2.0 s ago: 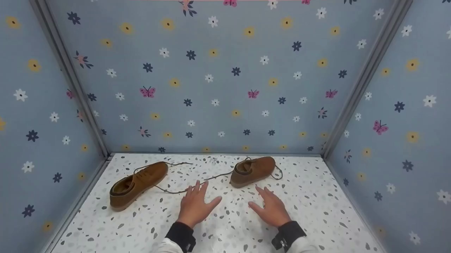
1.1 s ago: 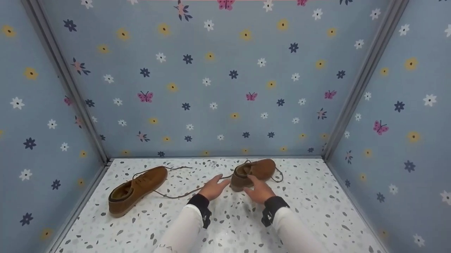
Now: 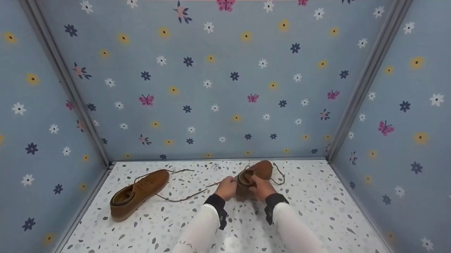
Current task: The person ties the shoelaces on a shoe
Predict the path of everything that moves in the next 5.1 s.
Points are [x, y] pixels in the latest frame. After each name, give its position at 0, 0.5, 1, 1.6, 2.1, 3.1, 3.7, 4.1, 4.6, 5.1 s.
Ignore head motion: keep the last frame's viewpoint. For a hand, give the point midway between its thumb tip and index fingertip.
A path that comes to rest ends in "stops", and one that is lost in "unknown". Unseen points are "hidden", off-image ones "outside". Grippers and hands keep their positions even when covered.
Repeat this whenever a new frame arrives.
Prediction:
brown suede lace-up shoe: [254, 178] [248, 185] [238, 196] [234, 215] [234, 222] [235, 228] stops
left hand: [232, 178] [230, 183] [221, 192] [218, 209] [217, 217] [219, 222] [220, 223] [219, 219] [221, 215] [224, 216]
right hand: [245, 182] [245, 187] [238, 199] [238, 221] [238, 232] [240, 240] [240, 241] [244, 225] [256, 207] [248, 212]

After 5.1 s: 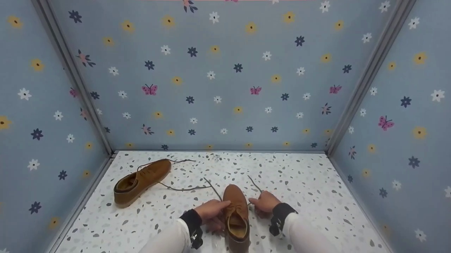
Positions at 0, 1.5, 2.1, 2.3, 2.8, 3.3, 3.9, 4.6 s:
left hand: [225, 205] [222, 199] [218, 198] [220, 192] [228, 183] [239, 190] [230, 191] [235, 194]
right hand: [248, 202] [248, 202] [250, 196] [251, 190] [258, 178] [262, 179] [261, 175] [251, 169]

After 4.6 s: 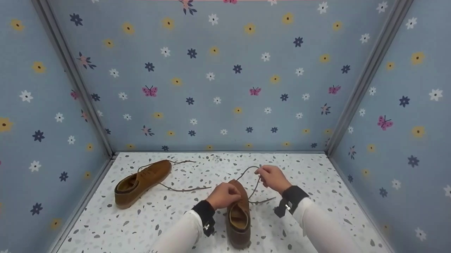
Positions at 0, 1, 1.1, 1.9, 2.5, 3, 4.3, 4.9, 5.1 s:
right hand: [251, 169] [255, 176] [256, 183] [248, 206] [250, 196] [251, 188] [257, 189] [249, 182] [248, 182]

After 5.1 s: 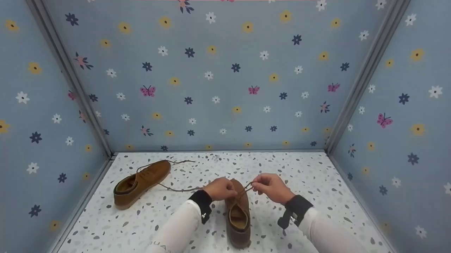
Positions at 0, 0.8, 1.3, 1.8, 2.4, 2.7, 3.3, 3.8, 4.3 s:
right hand: [247, 182] [240, 196] [236, 200] [237, 199] [242, 187] [237, 188] [247, 189] [265, 182] [266, 175]

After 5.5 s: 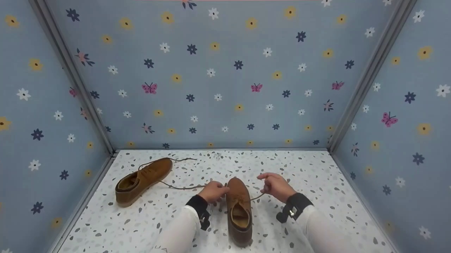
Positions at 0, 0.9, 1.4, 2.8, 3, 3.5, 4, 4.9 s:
left hand: [222, 188] [223, 173] [223, 170] [222, 172] [221, 174] [217, 175] [211, 178] [209, 182]

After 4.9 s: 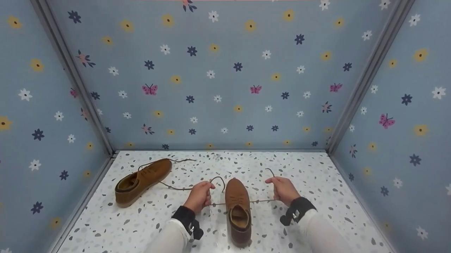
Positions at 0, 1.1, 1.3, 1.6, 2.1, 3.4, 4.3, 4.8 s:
left hand: [208, 183] [212, 183] [213, 187] [214, 193] [216, 197] [217, 198] [218, 194] [218, 193]
right hand: [264, 177] [262, 176] [263, 179] [265, 177] [265, 176] [231, 177] [235, 189] [228, 202]

